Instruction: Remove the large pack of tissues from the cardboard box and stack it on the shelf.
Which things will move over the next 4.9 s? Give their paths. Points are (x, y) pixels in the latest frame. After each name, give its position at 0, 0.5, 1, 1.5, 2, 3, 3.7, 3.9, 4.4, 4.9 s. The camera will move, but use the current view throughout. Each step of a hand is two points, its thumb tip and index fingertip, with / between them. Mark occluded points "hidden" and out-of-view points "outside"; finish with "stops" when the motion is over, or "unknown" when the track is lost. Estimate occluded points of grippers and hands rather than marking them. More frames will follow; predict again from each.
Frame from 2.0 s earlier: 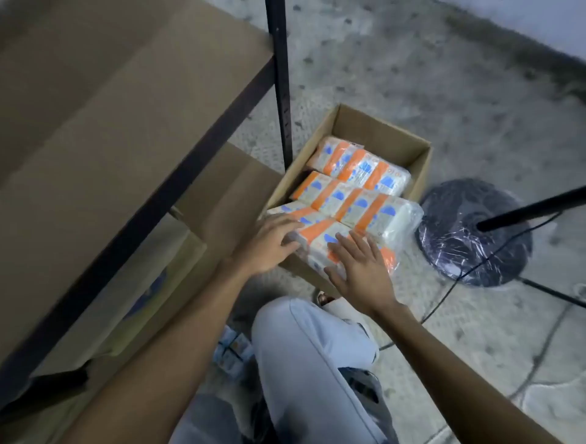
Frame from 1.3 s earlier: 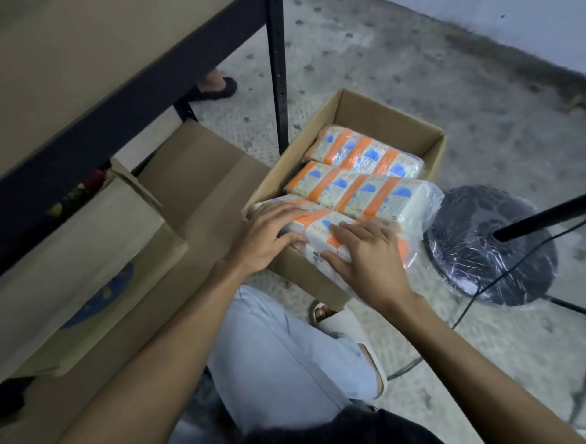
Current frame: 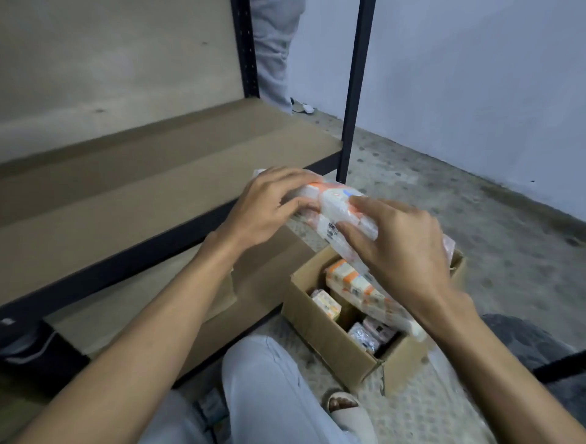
large orange-and-white tissue pack: (346, 218) (306, 170) (248, 152) (217, 144) (229, 134) (258, 101) (260, 102) (264, 106) stops
left hand: (313, 195)/(318, 174) (272, 156)/(276, 135) (209, 157)/(199, 127) (196, 172)/(184, 160) (196, 171)/(186, 160) (209, 157)/(200, 145) (210, 156)/(201, 146) (210, 157)/(201, 148) (245, 172)/(239, 158) (339, 252)/(343, 229)
right hand: (341, 224)/(352, 207) (296, 179)/(310, 165) (221, 158)/(235, 145) (221, 171)/(229, 133) (232, 161)/(237, 130) (259, 120)/(264, 98) (263, 119)/(269, 93) (268, 117)/(272, 92) (276, 168)/(272, 149) (356, 269)/(356, 250)

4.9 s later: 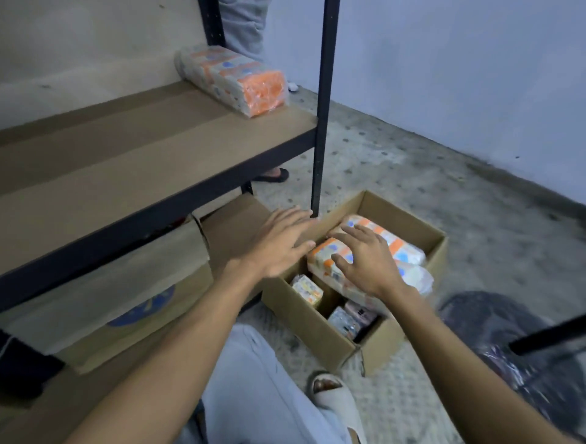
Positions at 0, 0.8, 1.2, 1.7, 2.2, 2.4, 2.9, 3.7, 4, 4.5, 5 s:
large orange-and-white tissue pack: (362, 275) (363, 276) (363, 272) (374, 260) (395, 193) (380, 156) (250, 129) (189, 118) (185, 117) (170, 109) (196, 50)
left hand: (314, 238)/(319, 213) (345, 281)/(356, 256) (346, 269)/(352, 253) (352, 255)/(365, 240) (366, 197)/(386, 175) (344, 164)/(368, 135) (207, 129)/(224, 103) (160, 151)/(141, 135) (160, 151)/(145, 140) (161, 151)/(146, 141) (175, 134)/(164, 123)
right hand: (333, 255)/(334, 234) (366, 292)/(372, 269) (368, 280)/(371, 266) (388, 270)/(391, 255) (418, 226)/(426, 203) (405, 194)/(414, 165) (252, 145)/(254, 124) (169, 127)/(185, 98) (184, 162)/(197, 109) (183, 138)/(190, 105) (207, 79)/(217, 47)

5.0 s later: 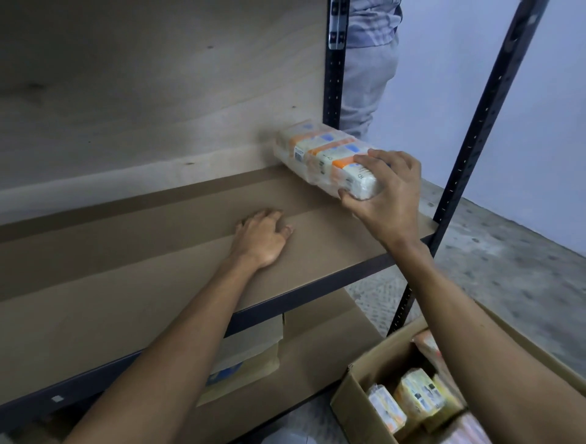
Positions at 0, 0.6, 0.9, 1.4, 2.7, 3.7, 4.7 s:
large orange-and-white tissue pack: (334, 160) (344, 139) (339, 138) (337, 139) (351, 143) stops
large orange-and-white tissue pack: (435, 352) (435, 352) (435, 352) (435, 352) (435, 352) (435, 352) (523, 368)
left hand: (290, 223)/(280, 208) (300, 216)/(292, 202) (301, 216)/(293, 202) (300, 216)/(293, 202) (377, 281)/(378, 254) (460, 386)/(473, 358) (478, 369)/(482, 347)
right hand: (341, 188)/(356, 160) (356, 160)/(369, 137) (346, 162)/(360, 135) (342, 166)/(358, 135) (382, 296)/(384, 263) (476, 406)/(492, 373) (495, 393)/(506, 365)

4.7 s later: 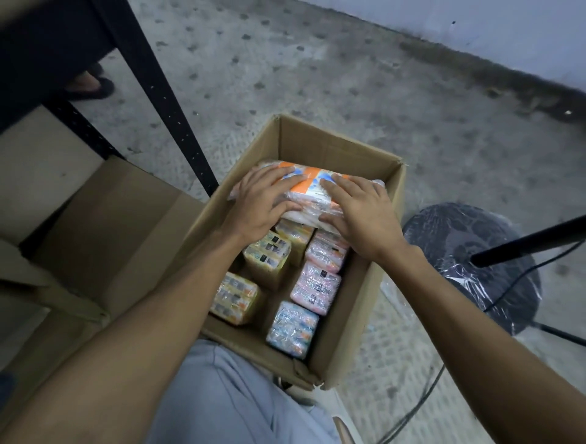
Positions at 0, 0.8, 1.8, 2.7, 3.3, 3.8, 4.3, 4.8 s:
large orange-and-white tissue pack: (309, 192) (276, 138) outside outside outside hidden hidden hidden
left hand: (301, 202)/(301, 173) (247, 216)/(233, 114) unknown
right hand: (321, 217)/(326, 181) (316, 253)/(326, 148) unknown

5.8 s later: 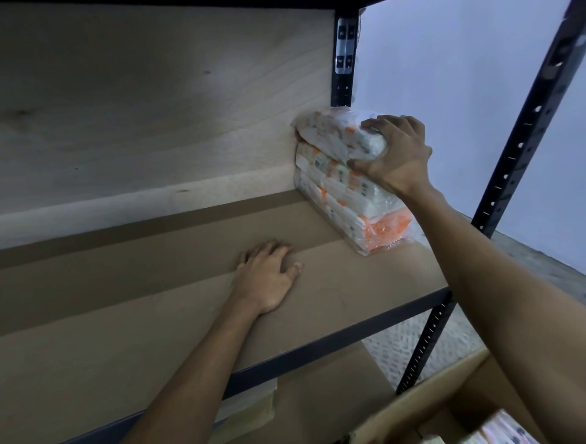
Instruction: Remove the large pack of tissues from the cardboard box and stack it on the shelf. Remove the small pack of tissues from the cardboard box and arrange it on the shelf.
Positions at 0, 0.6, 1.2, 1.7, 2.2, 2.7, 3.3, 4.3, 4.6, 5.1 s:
large orange-and-white tissue pack: (343, 136) (360, 140) stops
left hand: (299, 259)/(292, 240) (299, 259)/(291, 242) (348, 307)/(340, 282) outside/(455, 430) outside outside/(379, 443) outside outside outside outside
right hand: (349, 158)/(364, 126) (366, 167)/(380, 125) (406, 260)/(401, 226) (469, 438)/(460, 397) outside/(441, 440) outside/(422, 430) outside/(428, 437) outside/(529, 441) outside outside

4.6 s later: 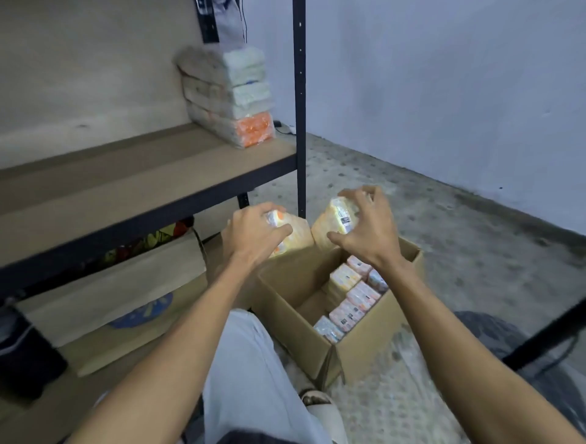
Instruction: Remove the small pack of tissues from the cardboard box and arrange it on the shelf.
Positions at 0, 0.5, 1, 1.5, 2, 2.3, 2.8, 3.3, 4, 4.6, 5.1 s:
small yellow tissue pack: (287, 234) (219, 164) (112, 156) (81, 175) (69, 171) (56, 169) (56, 173) (57, 169) (67, 154) (64, 142) (64, 141)
small yellow tissue pack: (335, 222) (301, 152) (196, 140) (157, 152) (156, 150) (159, 146) (173, 143) (179, 139) (169, 129) (158, 121) (156, 119)
left hand: (288, 226)/(284, 207) (206, 170)/(206, 141) (97, 170)/(85, 143) (77, 206)/(69, 174) (49, 206)/(48, 172) (63, 181)/(48, 141) (79, 170)/(65, 146) (75, 170)/(66, 145) (80, 157)/(76, 137) (74, 147)/(70, 128) (73, 143)/(67, 125)
right hand: (329, 234)/(341, 192) (291, 162)/(313, 115) (191, 155)/(208, 110) (166, 178)/(181, 147) (171, 172)/(176, 143) (148, 149)/(151, 109) (160, 152)/(158, 125) (168, 153)/(160, 123) (163, 140)/(151, 115) (154, 132)/(141, 109) (151, 130)/(139, 107)

